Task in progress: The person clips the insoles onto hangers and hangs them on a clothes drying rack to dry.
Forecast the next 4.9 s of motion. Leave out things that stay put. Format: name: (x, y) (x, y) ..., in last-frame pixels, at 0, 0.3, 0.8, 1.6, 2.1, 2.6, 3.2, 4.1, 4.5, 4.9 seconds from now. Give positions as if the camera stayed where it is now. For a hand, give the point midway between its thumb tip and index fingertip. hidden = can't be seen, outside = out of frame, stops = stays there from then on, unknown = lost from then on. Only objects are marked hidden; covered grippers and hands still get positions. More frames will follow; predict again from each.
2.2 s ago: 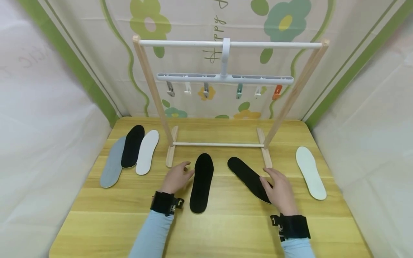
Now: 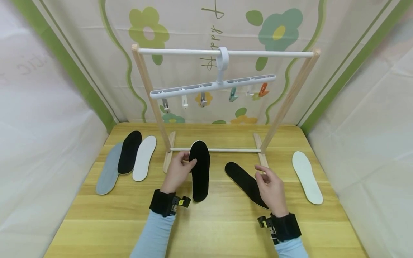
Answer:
black insole: (201, 171) (198, 166) (194, 158) (196, 153) (198, 150) (200, 146) (200, 143) (201, 141) stops
left hand: (194, 158) (191, 155) (186, 151) (188, 146) (191, 142) (192, 138) (193, 135) (195, 132) stops
right hand: (257, 171) (257, 166) (253, 152) (242, 126) (231, 112) (218, 101) (206, 100) (203, 100) stops

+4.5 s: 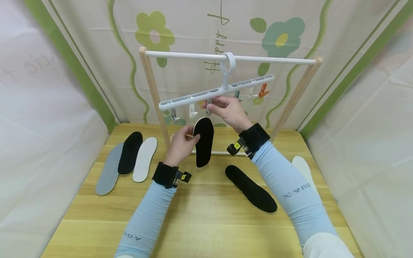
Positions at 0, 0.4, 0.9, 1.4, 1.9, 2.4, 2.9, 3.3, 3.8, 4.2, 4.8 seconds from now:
black insole: (204, 143) (205, 142) (207, 141) (208, 140) (209, 140) (210, 139) (210, 138) (211, 138) stops
left hand: (199, 134) (199, 133) (201, 133) (202, 131) (203, 131) (204, 130) (204, 129) (204, 128) (205, 128) stops

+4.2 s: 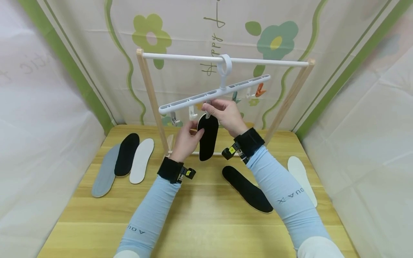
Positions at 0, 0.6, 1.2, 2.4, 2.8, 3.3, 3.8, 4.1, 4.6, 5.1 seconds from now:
left hand: (202, 127) (203, 126) (203, 126) (203, 128) (202, 129) (202, 130) (195, 133) (190, 137) (180, 143) (169, 149)
right hand: (203, 104) (205, 104) (207, 105) (224, 107) (231, 112) (239, 118) (247, 124) (250, 130) (254, 139) (261, 150)

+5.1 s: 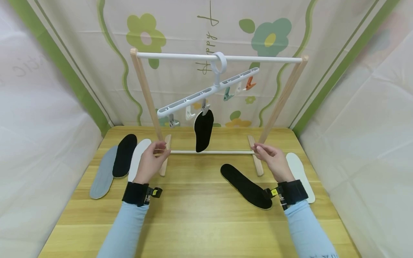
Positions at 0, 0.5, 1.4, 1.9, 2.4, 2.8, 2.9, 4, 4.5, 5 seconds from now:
white insole with blue edge: (137, 159) (137, 159) (137, 159) (137, 159) (137, 159) (147, 156) (147, 156) (149, 157) (156, 158) (159, 156)
left hand: (167, 148) (150, 154) (133, 156) (133, 154) (136, 154) (137, 153) (138, 152) (141, 148) (140, 146) (142, 141)
right hand: (258, 147) (262, 158) (268, 173) (270, 178) (274, 183) (277, 186) (277, 186) (278, 189) (279, 187) (277, 184)

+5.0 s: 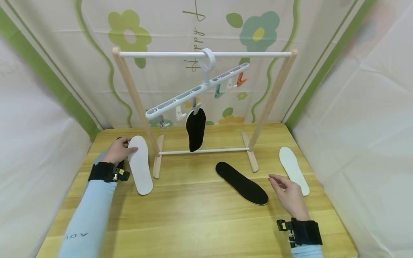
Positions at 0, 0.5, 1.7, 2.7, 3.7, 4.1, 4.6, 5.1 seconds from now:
white insole with blue edge: (140, 165) (141, 163) (155, 159) (170, 158) (176, 157) (178, 156) stops
left hand: (133, 144) (135, 142) (149, 146) (166, 148) (170, 147) (172, 146) (171, 145) (172, 141)
right hand: (272, 179) (269, 173) (258, 158) (235, 140) (208, 122) (192, 114) (181, 112) (179, 107)

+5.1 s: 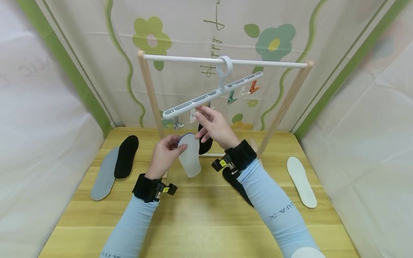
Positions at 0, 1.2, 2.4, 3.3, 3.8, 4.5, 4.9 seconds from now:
white insole with blue edge: (190, 155) (189, 149) (192, 147) (193, 147) (193, 144) (195, 140) (195, 138)
left hand: (184, 142) (186, 136) (188, 133) stops
right hand: (194, 110) (190, 112) (190, 113) (191, 113) (191, 115) (204, 115) (221, 122)

